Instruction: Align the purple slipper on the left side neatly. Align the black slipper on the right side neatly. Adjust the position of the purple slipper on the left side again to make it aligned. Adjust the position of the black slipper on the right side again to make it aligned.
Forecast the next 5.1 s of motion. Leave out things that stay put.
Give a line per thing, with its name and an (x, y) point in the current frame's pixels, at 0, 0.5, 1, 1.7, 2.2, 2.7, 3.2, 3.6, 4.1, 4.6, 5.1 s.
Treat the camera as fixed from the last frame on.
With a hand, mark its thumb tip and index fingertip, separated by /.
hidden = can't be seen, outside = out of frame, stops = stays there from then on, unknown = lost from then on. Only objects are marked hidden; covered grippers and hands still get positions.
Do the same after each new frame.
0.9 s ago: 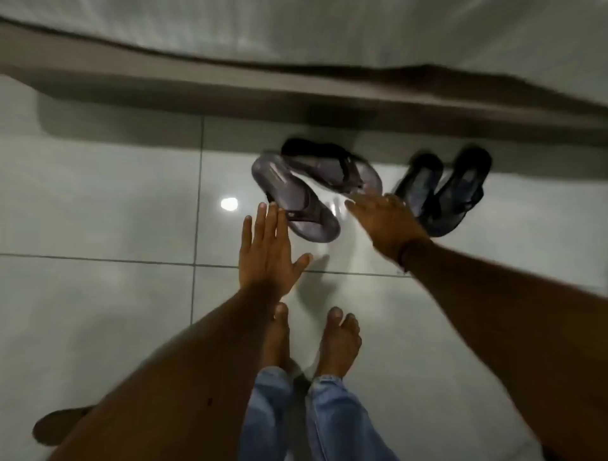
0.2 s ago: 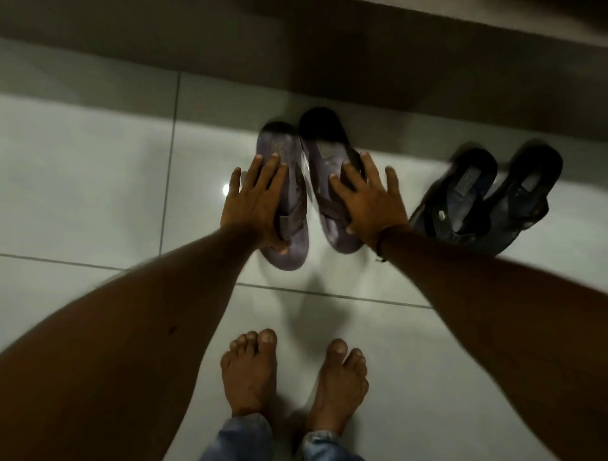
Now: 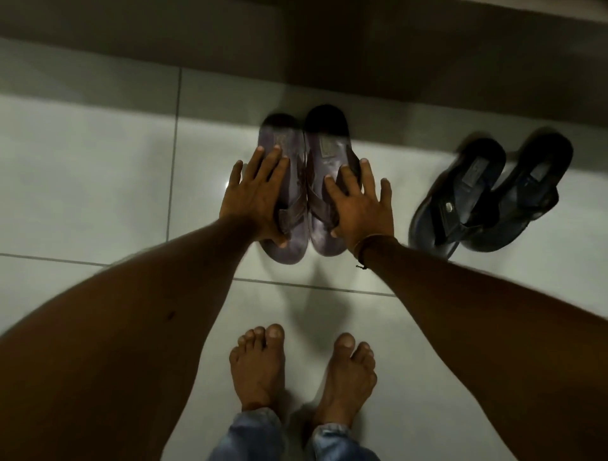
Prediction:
purple flip-flop slipper: (283, 188) (279, 189) (280, 183) (280, 183) (280, 183) (280, 183) (276, 195) (272, 208) (272, 206) (272, 198) (272, 198)
purple flip-flop slipper: (330, 180) (328, 190) (330, 185) (330, 185) (330, 185) (330, 185) (323, 195) (319, 209) (318, 208) (321, 200) (321, 200)
black flip-flop slipper: (456, 199) (456, 199) (456, 199) (507, 199) (511, 199) (499, 199) (499, 199) (499, 199) (499, 199) (499, 199) (505, 201)
black flip-flop slipper: (523, 193) (523, 193) (523, 193) (547, 209) stops
left hand: (294, 243)/(282, 152) (281, 245)/(283, 154) (426, 259)/(466, 165) (498, 255)/(524, 169) (500, 262)/(521, 169) (302, 264)/(277, 162) (281, 250)/(279, 165) (277, 262)/(275, 182) (276, 263)/(276, 178) (419, 270)/(429, 173) (505, 261)/(523, 181)
right hand: (331, 231)/(332, 175) (319, 239)/(328, 182) (510, 266)/(563, 195) (542, 262)/(563, 183) (562, 243)/(582, 176) (365, 244)/(356, 175) (329, 246)/(327, 173) (323, 260)/(322, 190) (323, 258)/(322, 187) (508, 294)/(543, 212) (544, 261)/(563, 185)

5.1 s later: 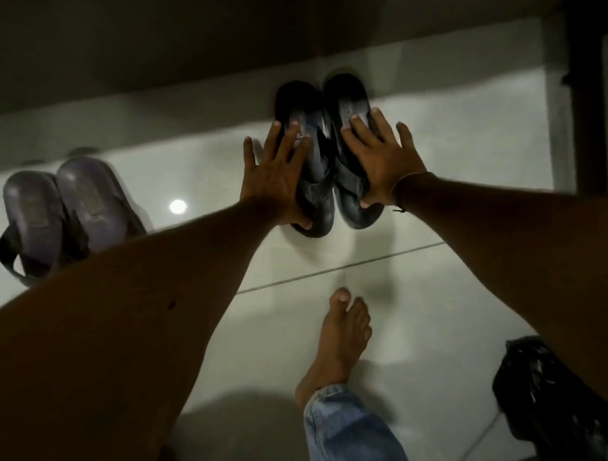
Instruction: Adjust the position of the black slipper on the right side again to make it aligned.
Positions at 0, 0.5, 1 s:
black flip-flop slipper: (306, 159) (307, 190) (308, 195)
black flip-flop slipper: (354, 150) (352, 181) (353, 185)
left hand: (319, 223)/(306, 133) (321, 251)/(306, 168) (325, 258)/(306, 170)
right hand: (360, 209)/(347, 124) (358, 238)/(347, 157) (364, 241)/(349, 158)

